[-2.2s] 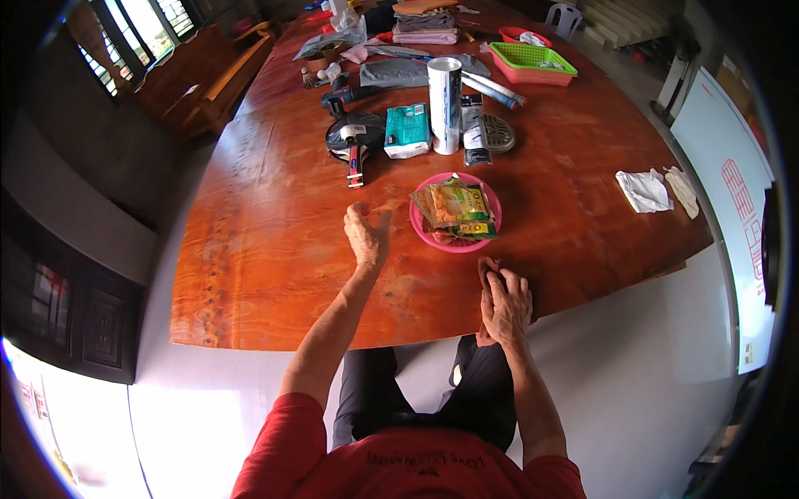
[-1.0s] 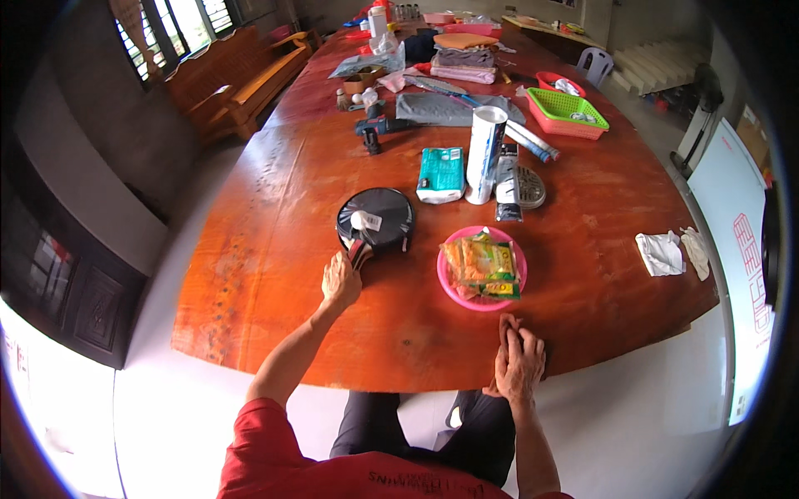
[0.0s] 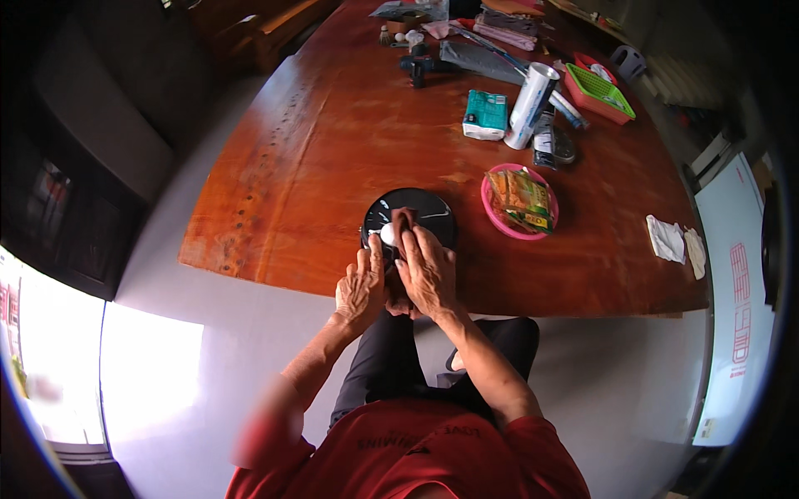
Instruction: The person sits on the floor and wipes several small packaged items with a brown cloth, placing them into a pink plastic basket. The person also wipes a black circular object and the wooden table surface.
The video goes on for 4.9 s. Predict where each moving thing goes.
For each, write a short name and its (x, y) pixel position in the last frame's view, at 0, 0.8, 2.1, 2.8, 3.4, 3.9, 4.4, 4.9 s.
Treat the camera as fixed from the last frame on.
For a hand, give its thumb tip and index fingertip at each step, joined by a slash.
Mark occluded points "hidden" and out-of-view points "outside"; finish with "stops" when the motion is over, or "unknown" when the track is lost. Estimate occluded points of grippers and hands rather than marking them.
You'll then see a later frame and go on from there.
table tennis paddle set in a round black case: (409, 222) (408, 218) (389, 226) (406, 231) (384, 231) (373, 216) (361, 218) (347, 234)
brown cloth: (401, 247) (399, 263) (425, 244) (419, 298) (420, 216) (347, 219) (346, 222) (366, 225)
left hand: (383, 281)/(370, 234) (377, 290)/(374, 254) (383, 277)/(375, 238) (389, 272)/(360, 233) (378, 288)/(357, 248) (370, 282)/(375, 280) (393, 287)/(382, 279) (381, 297)/(371, 288)
right hand: (399, 260)/(406, 230) (353, 253)/(359, 251) (429, 203)/(433, 185) (443, 281)/(437, 264) (429, 178)/(421, 172) (367, 251)/(355, 226) (362, 244)/(356, 226) (365, 192)/(364, 176)

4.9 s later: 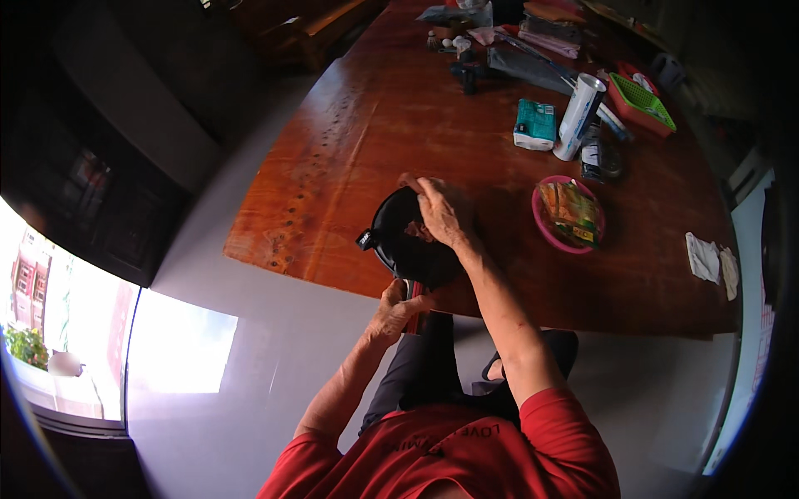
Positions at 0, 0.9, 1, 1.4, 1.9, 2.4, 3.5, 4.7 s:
table tennis paddle set in a round black case: (407, 237) (398, 240) (397, 241) (396, 236) (405, 240) (487, 254) (457, 231) (450, 244)
brown cloth: (421, 228) (417, 215) (412, 215) (388, 251) (424, 244) (519, 236) (434, 269) (488, 371)
left hand: (432, 301)/(422, 291) (420, 296)/(423, 293) (420, 297)/(422, 294) (424, 301)/(408, 282) (419, 307)/(411, 289) (458, 340)/(465, 325) (429, 274)/(465, 294) (446, 289)/(451, 300)
right hand: (422, 196)/(421, 180) (430, 230)/(425, 207) (426, 233)/(418, 215) (409, 263)/(404, 253) (435, 243)/(426, 221) (501, 166)/(482, 176) (451, 311)/(448, 277) (489, 332)/(478, 315)

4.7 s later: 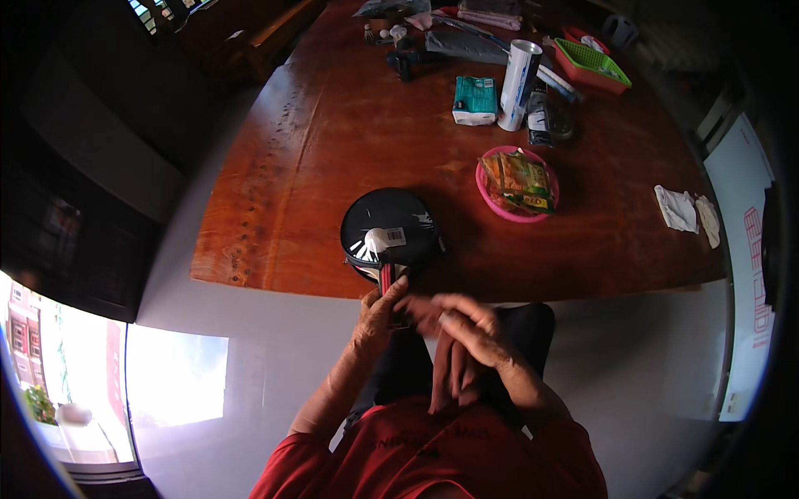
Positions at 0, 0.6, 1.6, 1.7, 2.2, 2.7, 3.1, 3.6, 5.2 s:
table tennis paddle set in a round black case: (390, 233) (386, 223) (410, 101) (417, 99) stops
brown cloth: (449, 356) (461, 345) (441, 266) (441, 264) (449, 250) (443, 247) (507, 266) (511, 227) (509, 259)
round pink basket of snack packets: (517, 183) (517, 183) (517, 183) (517, 183) (517, 184) (453, 151) (456, 143) stops
left hand: (396, 279)/(405, 289) (390, 267)/(397, 284) (410, 121)/(397, 135) (418, 118)/(399, 130) (486, 188)/(482, 194) (422, 164)/(426, 167) (424, 176)/(409, 165) (440, 224)/(435, 195) (445, 223)/(439, 203)
right hand: (443, 316)/(430, 300) (449, 309)/(444, 287) (443, 299)/(436, 270) (445, 297)/(439, 269) (446, 285)/(443, 258) (443, 285)/(440, 261) (511, 222)/(513, 206) (508, 178)/(515, 162) (497, 210)/(514, 186)

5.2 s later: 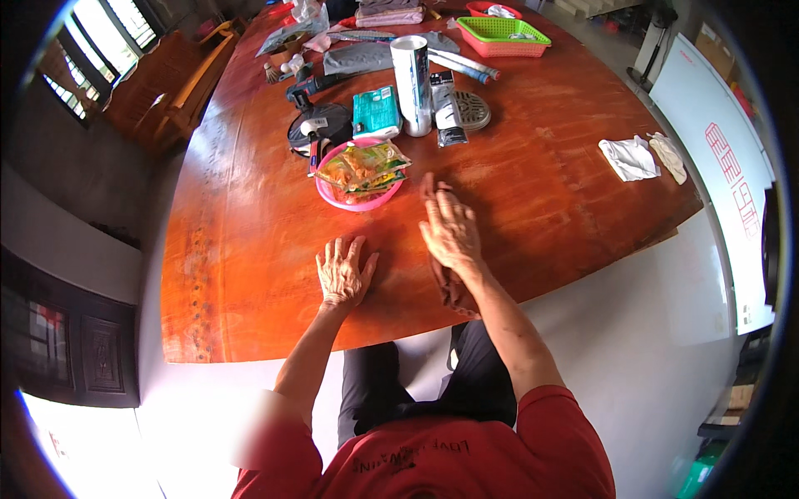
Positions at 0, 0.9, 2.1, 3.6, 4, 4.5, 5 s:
brown cloth: (448, 272) (529, 263) (552, 216) (552, 216) (535, 241) (544, 220) (530, 185)
long black and white plastic packet: (447, 110) (447, 110) (447, 110) (447, 110) (447, 110) (468, 114) (519, 182)
left hand: (371, 257)/(359, 239) (356, 276)/(347, 248) (354, 285)/(347, 249) (338, 277)/(332, 250) (436, 182)/(411, 178) (456, 166)/(454, 164) (496, 227)/(492, 233)
right hand: (422, 226)/(432, 196) (533, 217)/(531, 199) (524, 399)/(519, 401) (618, 259)/(615, 258) (520, 225)/(525, 188) (542, 200)/(549, 177) (531, 195)/(535, 188)

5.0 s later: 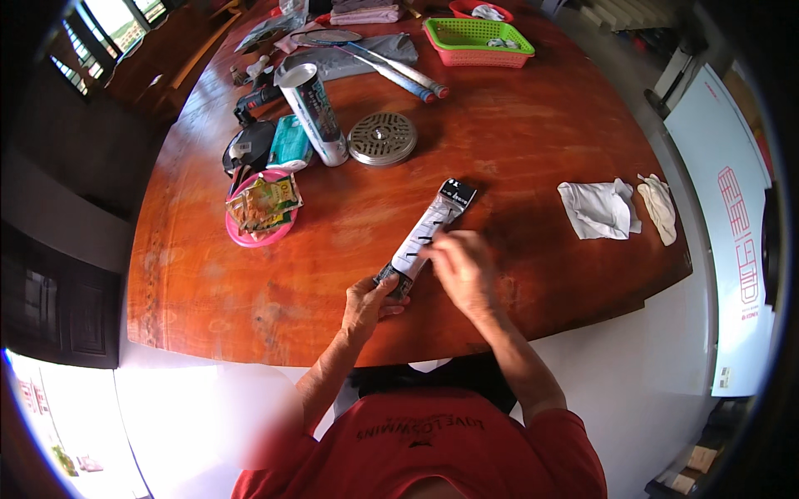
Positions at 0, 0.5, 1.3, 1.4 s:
brown cloth: (434, 243) (421, 193) (398, 226) (413, 203)
right hand: (434, 255)/(438, 249) (418, 210)/(425, 208) (410, 233)/(413, 231) (418, 217)/(421, 216)

